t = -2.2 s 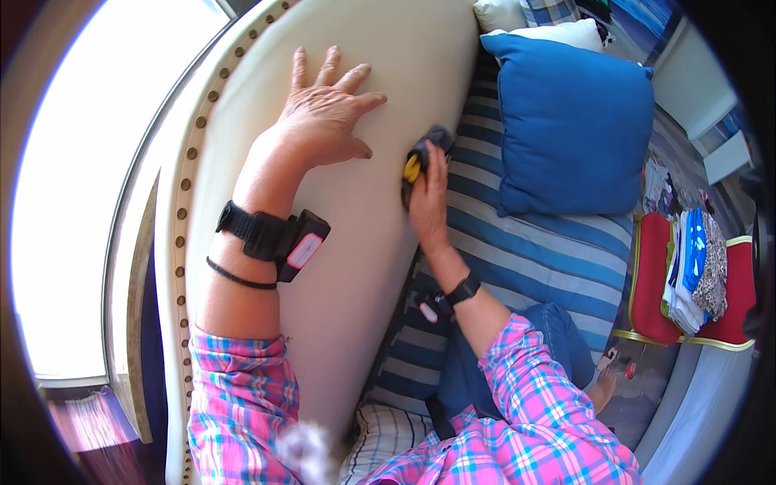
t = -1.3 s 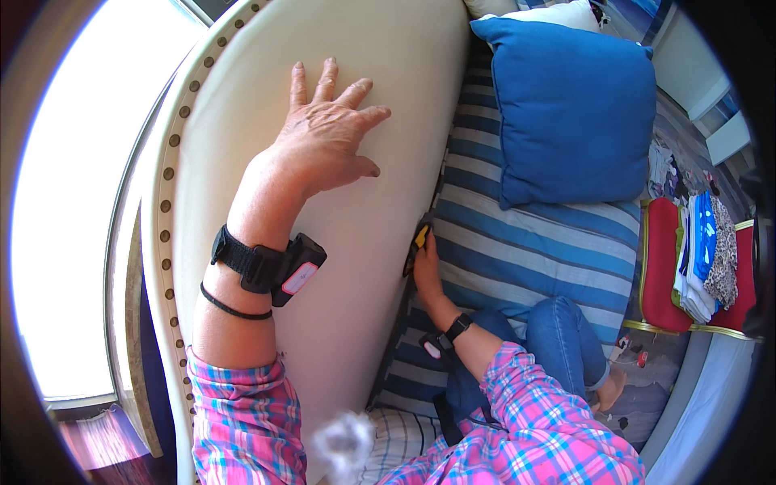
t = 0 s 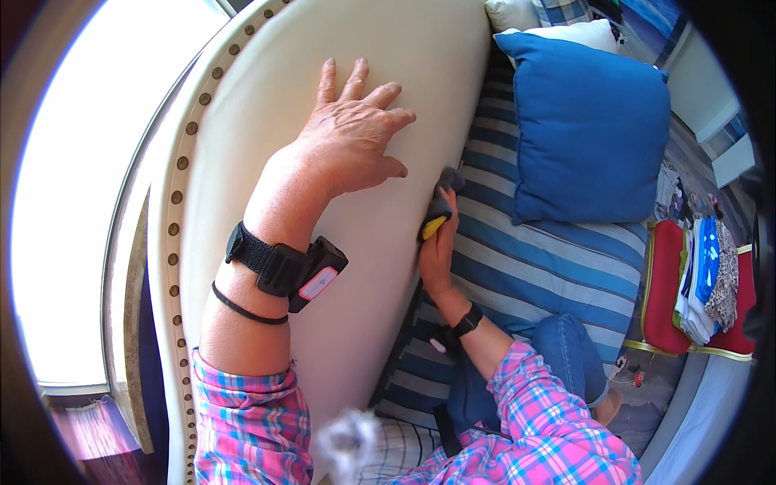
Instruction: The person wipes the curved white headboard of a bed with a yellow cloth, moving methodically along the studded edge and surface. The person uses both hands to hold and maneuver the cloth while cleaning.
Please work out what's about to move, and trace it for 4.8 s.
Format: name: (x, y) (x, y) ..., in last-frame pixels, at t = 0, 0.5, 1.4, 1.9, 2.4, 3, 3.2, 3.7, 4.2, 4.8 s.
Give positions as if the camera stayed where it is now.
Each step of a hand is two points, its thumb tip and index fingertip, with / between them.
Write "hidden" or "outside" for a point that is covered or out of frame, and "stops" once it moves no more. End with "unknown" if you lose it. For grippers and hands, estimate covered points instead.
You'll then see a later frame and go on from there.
yellow and gray cleaning cloth: (438, 213) (396, 186) (394, 137) (416, 232) (421, 256) (439, 196) (456, 201) (429, 199) (392, 191) (426, 283)
left hand: (392, 166)/(407, 113) (401, 129)/(403, 80) (306, 242)/(305, 191) (336, 248)/(330, 184) (343, 272)/(347, 214) (338, 280)/(344, 223) (339, 283)/(346, 226) (342, 281)/(346, 224) (362, 259)/(346, 184) (363, 261)/(354, 190)
right hand: (434, 216)/(445, 186) (395, 211)/(376, 176) (396, 141)/(395, 104) (412, 248)/(417, 215) (406, 264)/(423, 237) (435, 206)/(444, 178) (445, 203)/(449, 192) (428, 215)/(433, 182) (394, 218)/(391, 181) (412, 280)/(419, 266)

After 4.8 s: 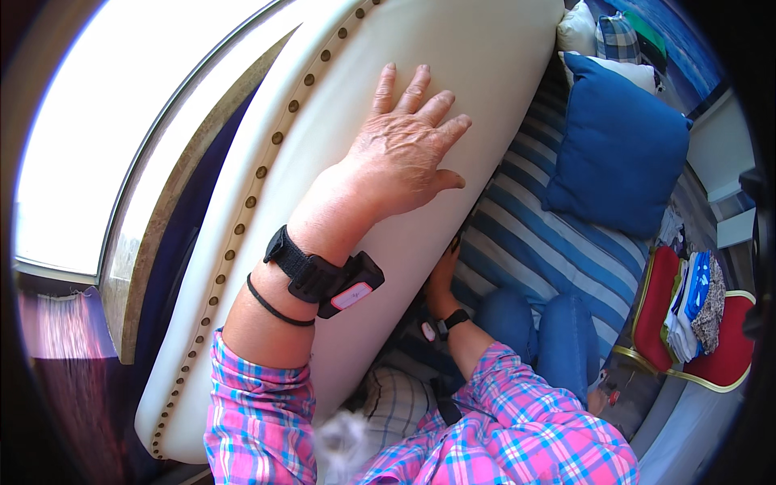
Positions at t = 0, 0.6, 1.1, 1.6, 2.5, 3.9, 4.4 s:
yellow and gray cleaning cloth: (455, 245) (453, 227) (461, 190) (421, 219) (400, 144) (444, 225) (432, 275)
left hand: (456, 176)/(466, 116) (454, 177)/(464, 119) (453, 174)/(463, 115) (445, 159)/(447, 105) (341, 179)/(331, 122) (423, 256)/(442, 201) (413, 265)/(436, 209)
right hand: (444, 238)/(450, 229) (438, 248)/(450, 219) (443, 212)/(457, 176) (401, 254)/(393, 221) (387, 172)/(395, 119) (402, 266)/(428, 223) (431, 255)/(427, 251)

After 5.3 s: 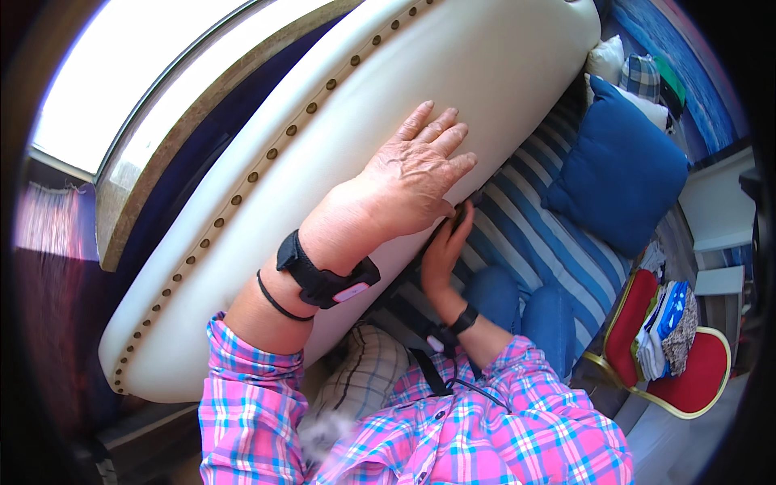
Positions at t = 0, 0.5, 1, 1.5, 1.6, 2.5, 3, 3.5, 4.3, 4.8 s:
yellow and gray cleaning cloth: (458, 213) (436, 214) (404, 127) (390, 134) (389, 135) (413, 84) (320, 126) (345, 62) (378, 233) (462, 193)
left hand: (443, 204)/(473, 154) (385, 145)/(399, 80) (370, 130)/(371, 74) (287, 194)/(286, 109) (253, 209)/(242, 133) (264, 198)/(253, 146) (241, 148)/(199, 98) (267, 168)/(238, 113) (329, 227)/(329, 151) (358, 254)/(381, 182)
right hand: (448, 220)/(464, 202) (410, 251)/(411, 225) (390, 157)/(379, 111) (368, 164)/(354, 124) (372, 165)/(364, 118) (410, 58)/(401, 35) (272, 160)/(261, 138) (342, 67)/(323, 37) (366, 270)/(368, 235) (441, 206)/(468, 182)

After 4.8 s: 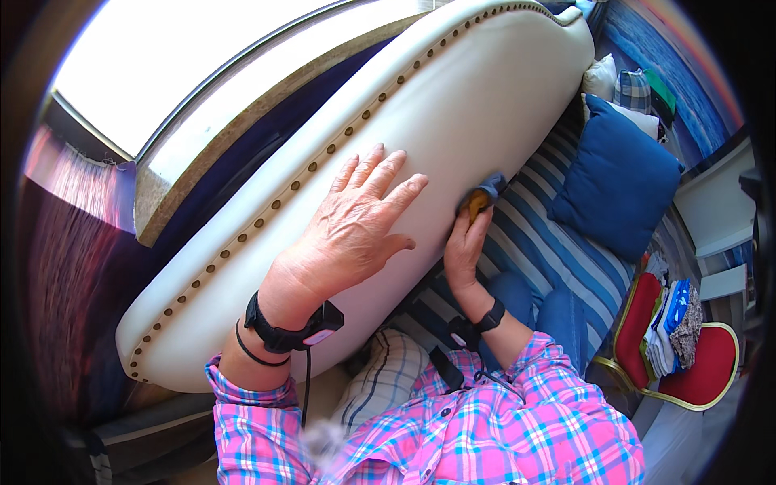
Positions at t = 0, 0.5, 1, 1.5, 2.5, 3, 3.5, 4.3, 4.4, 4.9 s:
yellow and gray cleaning cloth: (480, 199) (485, 220) (498, 201) (519, 167) (454, 131) (370, 220) (382, 258) (492, 198) (496, 205) (471, 237)
left hand: (399, 240)/(422, 176) (393, 249)/(418, 187) (387, 252)/(414, 188) (384, 251)/(413, 186) (393, 237)/(415, 159) (387, 181)/(373, 119) (390, 195)/(385, 131) (390, 223)/(404, 162) (390, 225)/(404, 164) (386, 229)/(402, 171)
right hand: (462, 210)/(484, 190) (471, 221)/(470, 219) (487, 203)/(488, 198) (506, 172)/(514, 165) (449, 166)/(450, 132) (369, 251)/(345, 236) (379, 280)/(360, 270) (473, 205)/(482, 195) (484, 208)/(488, 204) (461, 228)/(455, 226)

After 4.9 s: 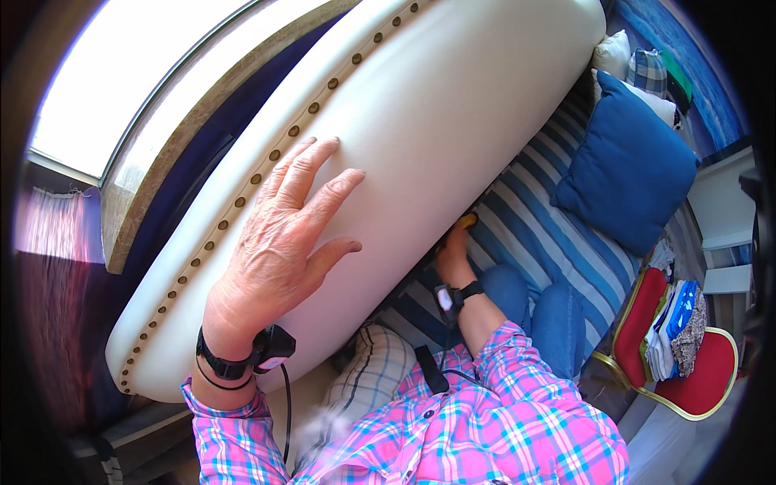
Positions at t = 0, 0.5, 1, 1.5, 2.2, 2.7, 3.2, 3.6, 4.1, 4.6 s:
yellow and gray cleaning cloth: (467, 222) (486, 165) (409, 208) (474, 139) (499, 177) (474, 204) (486, 178) (487, 154) (516, 105) (505, 124)
left hand: (345, 244)/(358, 177) (341, 248)/(361, 180) (350, 265)/(381, 191) (390, 259)/(432, 196) (450, 239)/(479, 205) (453, 233)/(477, 203) (477, 210)/(493, 188) (487, 194)/(501, 166) (447, 107)/(442, 49) (377, 56)/(326, 24)
right hand: (455, 211)/(450, 209) (471, 185)/(496, 160) (408, 238)/(408, 203) (442, 166)/(474, 139) (486, 181)/(488, 178) (467, 201)/(467, 199) (475, 196)/(491, 179) (463, 183)/(481, 162) (501, 117)/(520, 101) (493, 133)/(512, 111)

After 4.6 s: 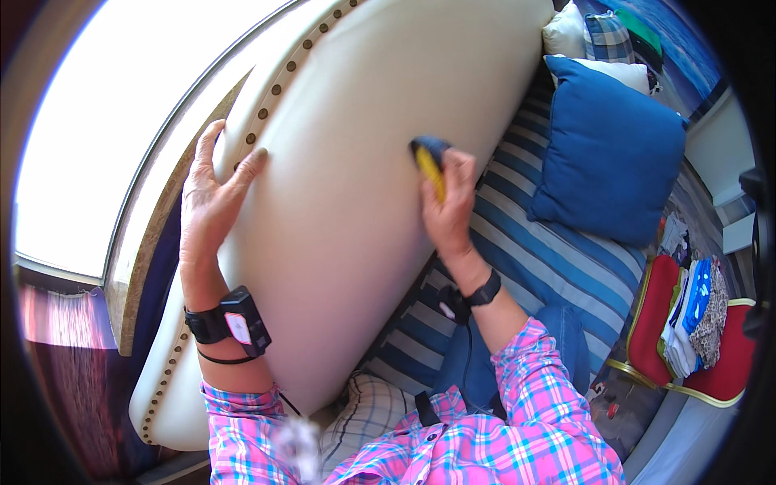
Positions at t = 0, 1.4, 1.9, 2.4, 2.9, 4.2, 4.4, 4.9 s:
yellow and gray cleaning cloth: (430, 164) (292, 141) (235, 159) (254, 177) (266, 177) (217, 322) (221, 324) (239, 332)
left hand: (265, 150)/(226, 125) (265, 166)/(227, 161) (256, 153)/(229, 156) (259, 153)/(221, 135) (261, 150)/(233, 146) (226, 316)/(198, 361) (233, 277)/(201, 327) (255, 310)/(258, 325)
right hand: (421, 176)/(434, 147) (311, 153)/(270, 121) (258, 187)/(216, 141) (144, 186)/(130, 191) (147, 202)/(141, 207) (120, 210)/(125, 227) (117, 211)/(121, 230) (110, 198)/(110, 219)

